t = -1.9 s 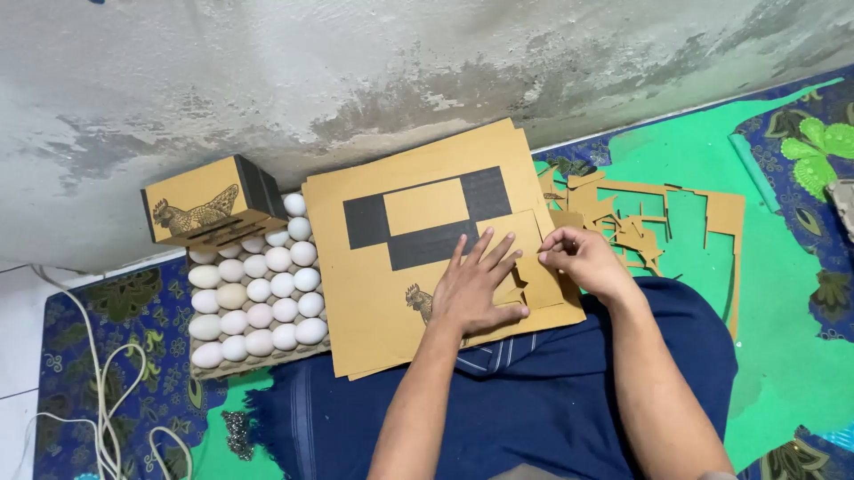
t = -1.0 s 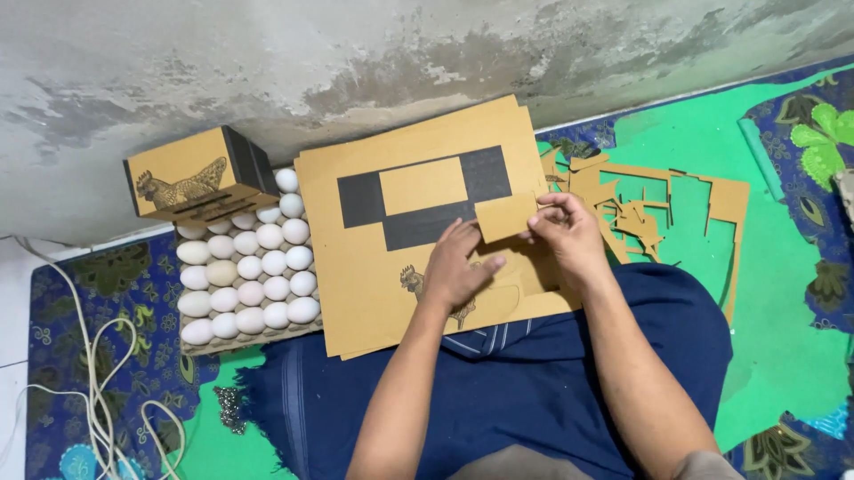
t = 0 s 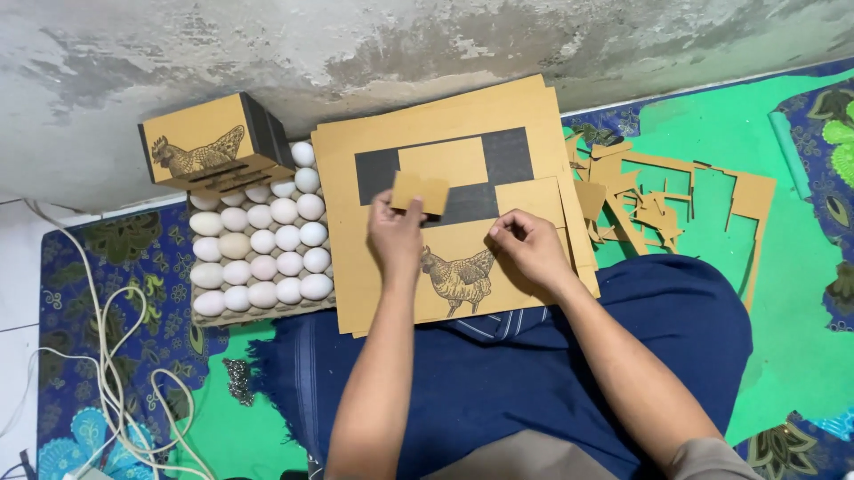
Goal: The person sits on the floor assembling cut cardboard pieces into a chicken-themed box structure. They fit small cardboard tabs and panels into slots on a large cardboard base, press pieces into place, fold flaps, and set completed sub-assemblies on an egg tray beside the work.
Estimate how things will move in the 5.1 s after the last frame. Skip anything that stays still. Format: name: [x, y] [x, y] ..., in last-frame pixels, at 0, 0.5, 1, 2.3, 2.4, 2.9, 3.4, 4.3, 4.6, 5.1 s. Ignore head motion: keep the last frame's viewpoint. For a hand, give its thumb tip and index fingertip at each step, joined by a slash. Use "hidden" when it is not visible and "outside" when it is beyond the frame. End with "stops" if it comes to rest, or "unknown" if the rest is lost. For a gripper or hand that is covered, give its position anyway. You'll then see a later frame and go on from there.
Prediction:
small notched cardboard rectangle: [420, 193] [284, 231] stops
small notched cardboard rectangle: [528, 199] [528, 199] [528, 199] [528, 199] [528, 199] [528, 199] [528, 199] [540, 200] [523, 198] [382, 213]
left hand: [416, 202]/[404, 195] [289, 237]/[254, 233] [461, 220]/[449, 188] [526, 245]/[519, 205] [525, 245]/[520, 207] [525, 246]/[519, 207] [535, 237]/[533, 192] [538, 228]/[537, 202] [510, 209]/[512, 199] [374, 223]/[354, 200]
right hand: [489, 235]/[489, 235] [489, 236]/[489, 236] [493, 238]/[493, 234] [555, 217]/[568, 206] [556, 217]/[568, 206] [552, 216]/[564, 205] [571, 204]/[574, 200] [562, 212]/[574, 194] stops

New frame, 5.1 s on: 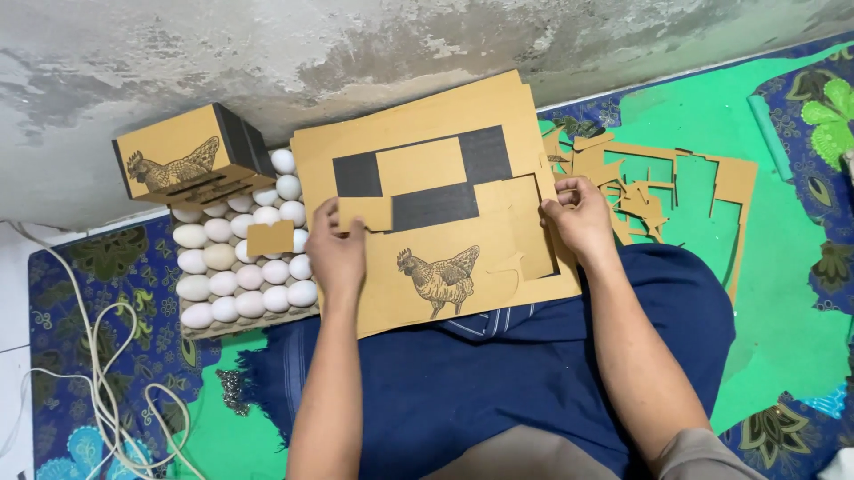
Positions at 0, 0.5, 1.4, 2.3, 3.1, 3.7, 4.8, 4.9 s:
small notched cardboard rectangle: [364, 213] [258, 240] stops
left hand: [357, 223]/[337, 202] [254, 249]/[228, 242] [333, 252]/[317, 238] [347, 250]/[331, 237] [334, 254]/[328, 246] [333, 251]/[322, 240] [339, 250]/[326, 235] [330, 246]/[325, 234]
right hand: [547, 205]/[556, 190] [545, 205]/[555, 189] [554, 188]/[560, 164] [493, 219]/[495, 196] [380, 295]/[366, 255] [379, 296]/[368, 254] [384, 322]/[379, 289] [381, 309]/[376, 276]

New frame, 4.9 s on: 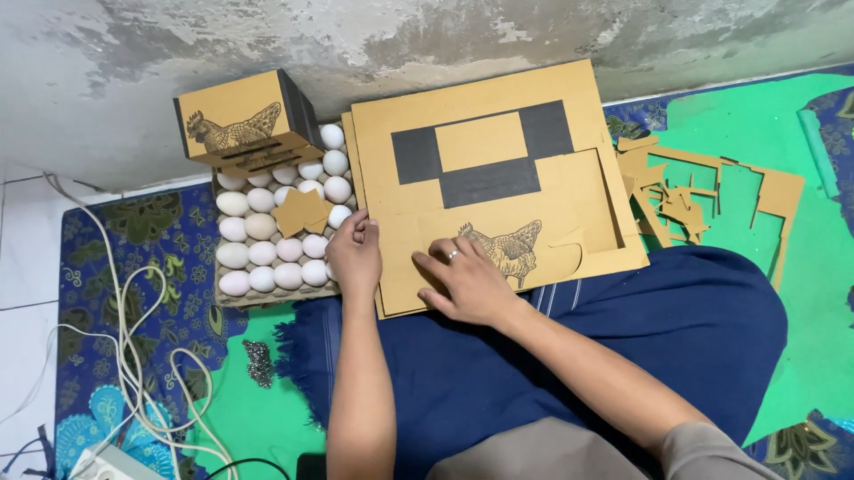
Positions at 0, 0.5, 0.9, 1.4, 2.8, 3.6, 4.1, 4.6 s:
left hand: [370, 225]/[365, 212] [374, 223]/[374, 210] [373, 225]/[376, 214] [372, 223]/[375, 214] [368, 187]/[372, 196] [368, 188]/[372, 196] [367, 186]/[372, 195] [370, 197]/[377, 202]
right hand: [420, 292]/[417, 258] [409, 285]/[401, 256] [407, 283]/[399, 247] [407, 280]/[398, 245] [398, 230]/[397, 194] [412, 233]/[413, 199] [409, 243]/[413, 206] [406, 245]/[407, 207]

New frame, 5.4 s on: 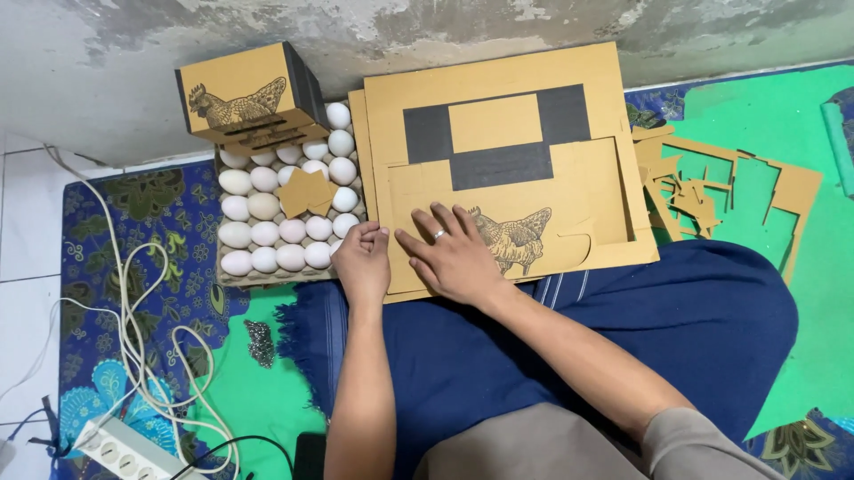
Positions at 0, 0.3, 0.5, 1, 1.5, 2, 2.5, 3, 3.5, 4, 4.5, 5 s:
left hand: [383, 234]/[378, 228] [383, 234]/[379, 227] [384, 235]/[380, 228] [383, 235]/[379, 228] [396, 246]/[383, 238] [393, 246]/[382, 238] [394, 247]/[384, 238] [394, 245]/[384, 236] [391, 245]/[387, 239] [390, 243]/[395, 236] [404, 240]/[397, 233] [408, 242]/[399, 233]
right hand: [410, 260]/[399, 233] [418, 279]/[403, 247] [416, 278]/[402, 246] [424, 278]/[414, 249] [425, 276]/[416, 246] [420, 276]/[407, 248] [419, 276]/[412, 247] [424, 271]/[423, 245] [434, 291]/[435, 253] [440, 286]/[430, 259] [441, 281]/[432, 260] [446, 278]/[437, 253]

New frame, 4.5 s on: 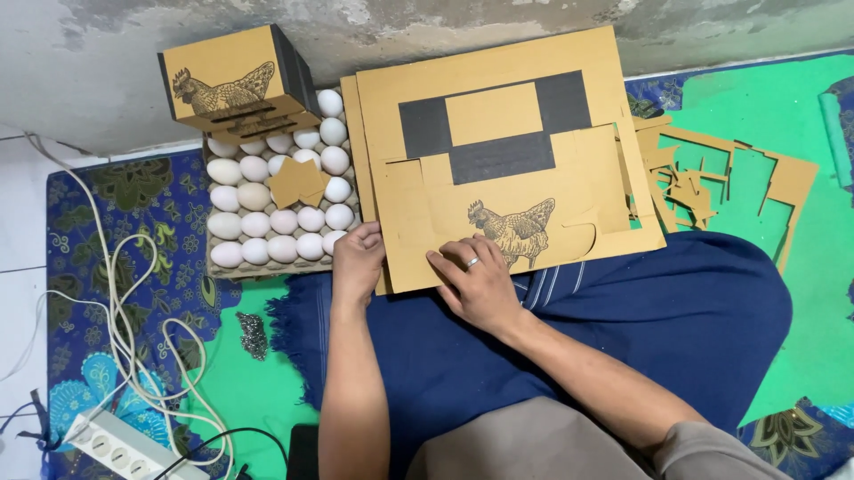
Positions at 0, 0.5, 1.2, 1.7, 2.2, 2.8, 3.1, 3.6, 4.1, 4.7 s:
right hand: [435, 275]/[426, 254] [440, 272]/[432, 246] [450, 267]/[438, 241] [449, 268]/[437, 237] [452, 265]/[439, 237] [456, 262]/[439, 235] [458, 263]/[437, 242] [456, 262]/[433, 241] [453, 266]/[431, 241] [428, 285]/[433, 234]

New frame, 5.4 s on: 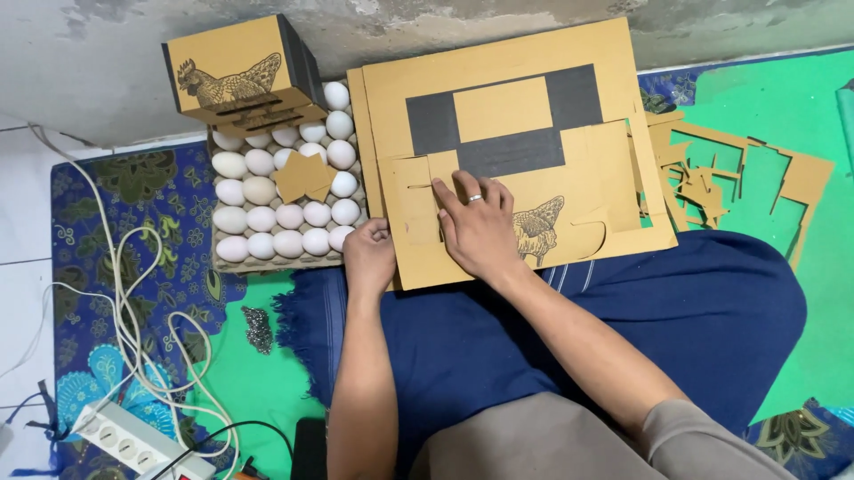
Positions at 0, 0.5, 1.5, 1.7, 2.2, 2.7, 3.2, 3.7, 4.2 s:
long slotted cardboard strip: [412, 200] [412, 201] [410, 201] [409, 201] [406, 207] [352, 196] [430, 175] [442, 183] [442, 187]
left hand: [406, 228]/[401, 230] [401, 218]/[400, 220] [403, 213]/[401, 216] [406, 216]/[401, 217] [399, 219]/[397, 223] [348, 210]/[351, 218] [422, 189]/[424, 191] [451, 205]/[446, 198] [458, 207]/[454, 201]
right hand: [442, 212]/[434, 184] [443, 214]/[434, 185] [443, 213]/[431, 184] [439, 212]/[428, 181] [439, 213]/[430, 181] [436, 216]/[427, 182] [469, 194]/[458, 189] [474, 198]/[470, 192] [472, 196]/[468, 192]

